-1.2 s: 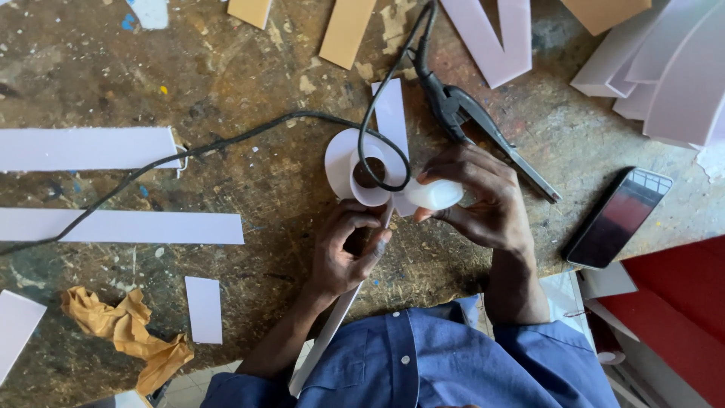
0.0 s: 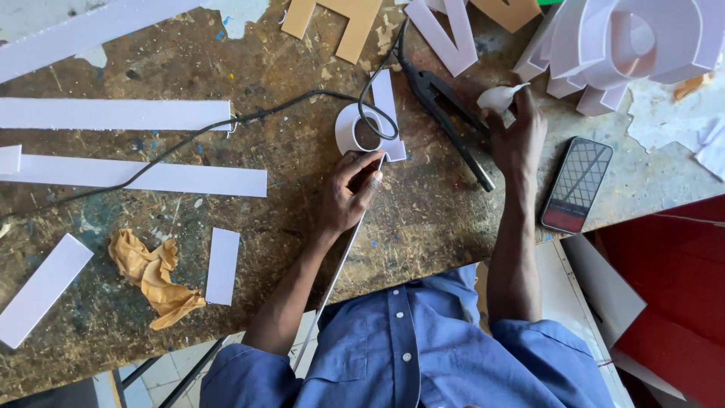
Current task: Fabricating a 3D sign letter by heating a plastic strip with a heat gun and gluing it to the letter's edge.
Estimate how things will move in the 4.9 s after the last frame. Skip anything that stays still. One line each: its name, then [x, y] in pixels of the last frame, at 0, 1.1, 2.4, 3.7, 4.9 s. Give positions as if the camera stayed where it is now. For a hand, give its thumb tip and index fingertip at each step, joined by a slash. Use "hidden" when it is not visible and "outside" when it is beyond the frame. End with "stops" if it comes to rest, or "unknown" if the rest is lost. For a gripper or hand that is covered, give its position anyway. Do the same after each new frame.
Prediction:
long white plastic strip: [343, 261] [342, 260] [327, 260] [341, 260] [342, 266]
right hand: [482, 110]/[505, 78] [397, 158]/[395, 159] [392, 160]/[401, 166] [389, 161]/[396, 163] [395, 158]/[393, 162]

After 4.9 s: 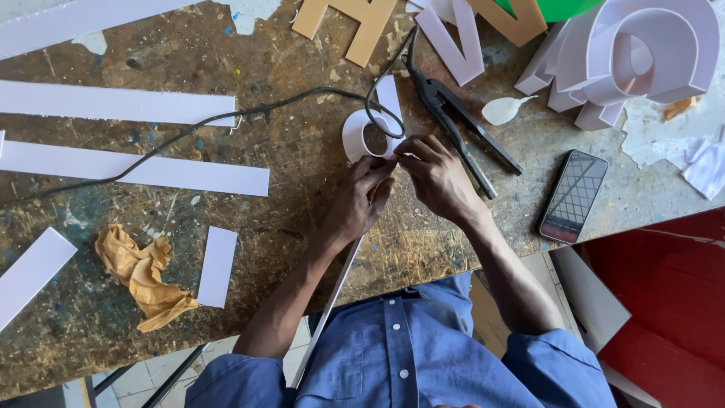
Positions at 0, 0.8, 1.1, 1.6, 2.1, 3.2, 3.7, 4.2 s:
long white plastic strip: [346, 270] [349, 267] [349, 267] [348, 264] [348, 265] [332, 275] [308, 277] [363, 191]
left hand: [392, 183]/[400, 163] [395, 180]/[387, 163] [395, 178]/[390, 167] [396, 180]/[390, 171] [395, 179]/[389, 170] [381, 208]/[384, 178] [353, 217]/[369, 190] [345, 206]/[363, 185]

